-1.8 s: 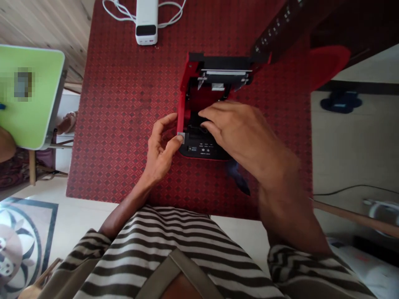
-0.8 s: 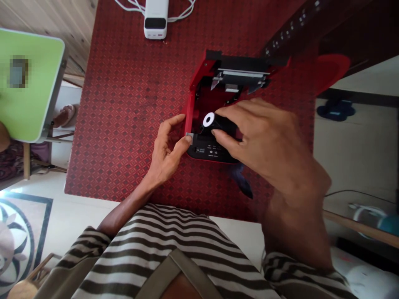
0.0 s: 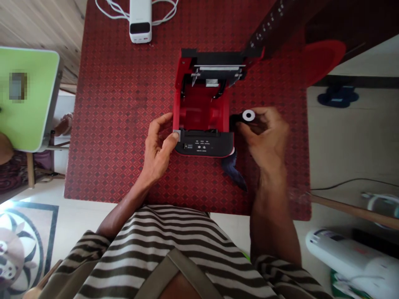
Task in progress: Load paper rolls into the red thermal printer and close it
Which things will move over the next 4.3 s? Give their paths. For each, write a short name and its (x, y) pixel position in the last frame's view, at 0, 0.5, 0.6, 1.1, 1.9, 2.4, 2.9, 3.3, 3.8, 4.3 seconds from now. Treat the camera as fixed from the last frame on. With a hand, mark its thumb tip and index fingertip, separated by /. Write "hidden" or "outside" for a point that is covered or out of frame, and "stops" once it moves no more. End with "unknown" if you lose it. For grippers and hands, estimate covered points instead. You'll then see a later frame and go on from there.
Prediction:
black paper roll with white ends: (244, 118) (234, 120) stops
black paper roll with white ends: (231, 152) (231, 152) (231, 152) (231, 152) (270, 152) (198, 117) (201, 117) (196, 117) stops
left hand: (177, 131)/(174, 117) (177, 131)/(174, 117) (177, 131)/(174, 117) (176, 131)/(175, 117) (176, 130)/(176, 117) (176, 132)/(174, 117) (177, 135)/(175, 117) (177, 134)/(175, 117) (170, 127)/(169, 112) (192, 46)/(194, 41)
right hand: (232, 122)/(239, 115) (221, 126)/(226, 118) (219, 126)/(225, 118) (231, 153)/(221, 142) (249, 162)/(245, 143) (204, 122)/(194, 122) (198, 116)/(192, 119) (202, 118)/(186, 121) (196, 134)/(182, 139) (202, 134)/(185, 138)

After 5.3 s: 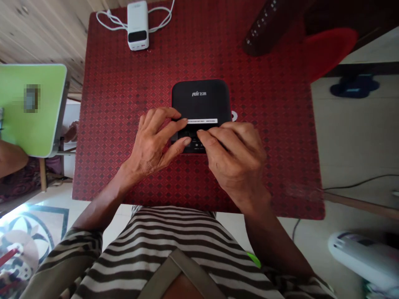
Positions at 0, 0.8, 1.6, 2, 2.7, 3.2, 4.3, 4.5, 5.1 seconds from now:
red and black thermal printer: (201, 116) (201, 116) (201, 116) (202, 116) (200, 118) (199, 111) stops
black paper roll with white ends: hidden hidden hidden hidden hidden (194, 118) (196, 114) (197, 113) (268, 110)
left hand: (189, 147)/(189, 125) (185, 142)/(187, 120) (178, 131)/(169, 110) (178, 127)/(172, 108) (178, 130)/(170, 108) (175, 131)/(169, 110) (181, 136)/(173, 114) stops
right hand: (205, 139)/(188, 135) (202, 139)/(204, 111) (207, 139)/(208, 114) (208, 139)/(207, 114) (204, 136)/(202, 114) (227, 122)/(226, 96) (192, 113)/(185, 116) (194, 115)/(185, 117) (236, 123)/(244, 102)

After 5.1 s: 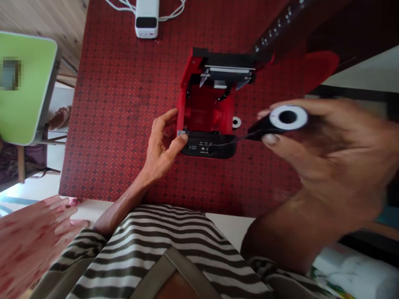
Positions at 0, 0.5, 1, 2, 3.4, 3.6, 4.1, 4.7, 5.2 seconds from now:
black paper roll with white ends: (236, 123) (236, 123) (236, 123) (243, 119) (205, 117) (204, 119) (204, 117) (202, 119) (204, 115)
black paper roll with white ends: (284, 120) (234, 145) (232, 146) hidden hidden hidden hidden hidden hidden
right hand: (250, 130)/(262, 109) (221, 151)/(227, 140) (238, 136)/(241, 119) (235, 132)/(227, 119) (206, 118)/(198, 127) (206, 116)/(199, 129) (202, 115)/(199, 120) (211, 121)/(191, 124) (194, 139)/(184, 131)

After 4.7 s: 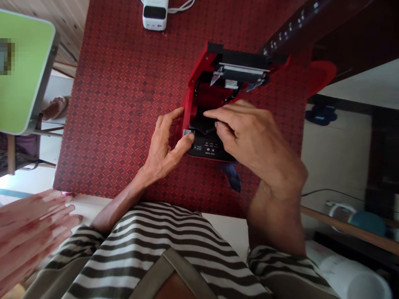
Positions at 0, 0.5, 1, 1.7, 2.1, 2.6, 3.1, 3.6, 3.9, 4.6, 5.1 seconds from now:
left hand: (193, 137)/(187, 110) (192, 135)/(187, 110) (191, 134)/(185, 109) (190, 132)/(182, 108) (185, 58)/(172, 1) unknown
right hand: (217, 121)/(196, 123) (200, 139)/(189, 129) (199, 134)/(187, 134) (203, 128)/(189, 129) (206, 129)/(190, 129) (210, 137)/(194, 131) (210, 136)/(196, 134) (213, 145)/(197, 143) (219, 140)/(202, 137) (211, 129)/(207, 134) (216, 130)/(210, 135)

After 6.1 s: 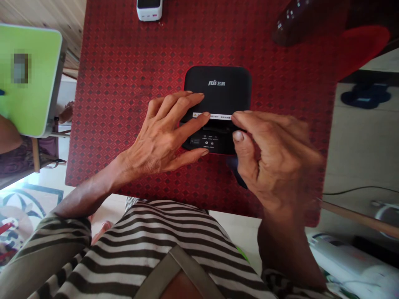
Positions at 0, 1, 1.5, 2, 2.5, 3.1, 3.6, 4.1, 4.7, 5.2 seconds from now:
red and black thermal printer: (216, 110) (213, 111) (214, 111) (215, 100) stops
black paper roll with white ends: hidden hidden hidden (207, 108) (207, 108) (206, 103) (206, 104) (227, 100) (251, 96) (252, 97)
left hand: (209, 157)/(207, 125) (184, 125)/(183, 98) (185, 125)/(185, 99) (183, 124)/(181, 100) (183, 128)/(182, 103) (183, 126)/(181, 104) (183, 127)/(182, 103) (180, 126)/(180, 103) stops
right hand: (233, 134)/(220, 114) (255, 128)/(257, 110) (258, 126)/(256, 111) (256, 125)/(257, 108) (206, 109)/(197, 108) (198, 107)/(199, 108) (201, 111)/(202, 109) unknown

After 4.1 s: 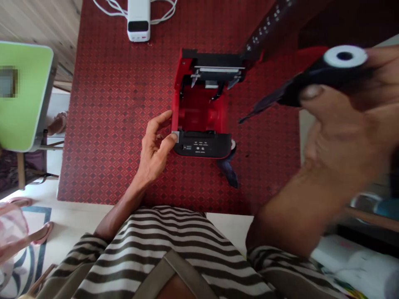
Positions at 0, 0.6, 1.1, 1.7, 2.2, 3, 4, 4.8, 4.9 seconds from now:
red and black thermal printer: (203, 111) (204, 112) (204, 112) (202, 111) (200, 111) (201, 112) (205, 120) stops
black paper roll with white ends: (214, 111) (234, 107) stops
black paper roll with white ends: (233, 146) (233, 146) (234, 145) (235, 122) (194, 116) (190, 120) hidden hidden hidden
left hand: (175, 134)/(173, 114) (175, 134)/(173, 113) (174, 135)/(173, 112) (174, 136)/(173, 113) (177, 135)/(176, 114) (173, 132)/(173, 113) (196, 152)/(196, 125) (192, 164)/(194, 128) (186, 153)/(189, 120)

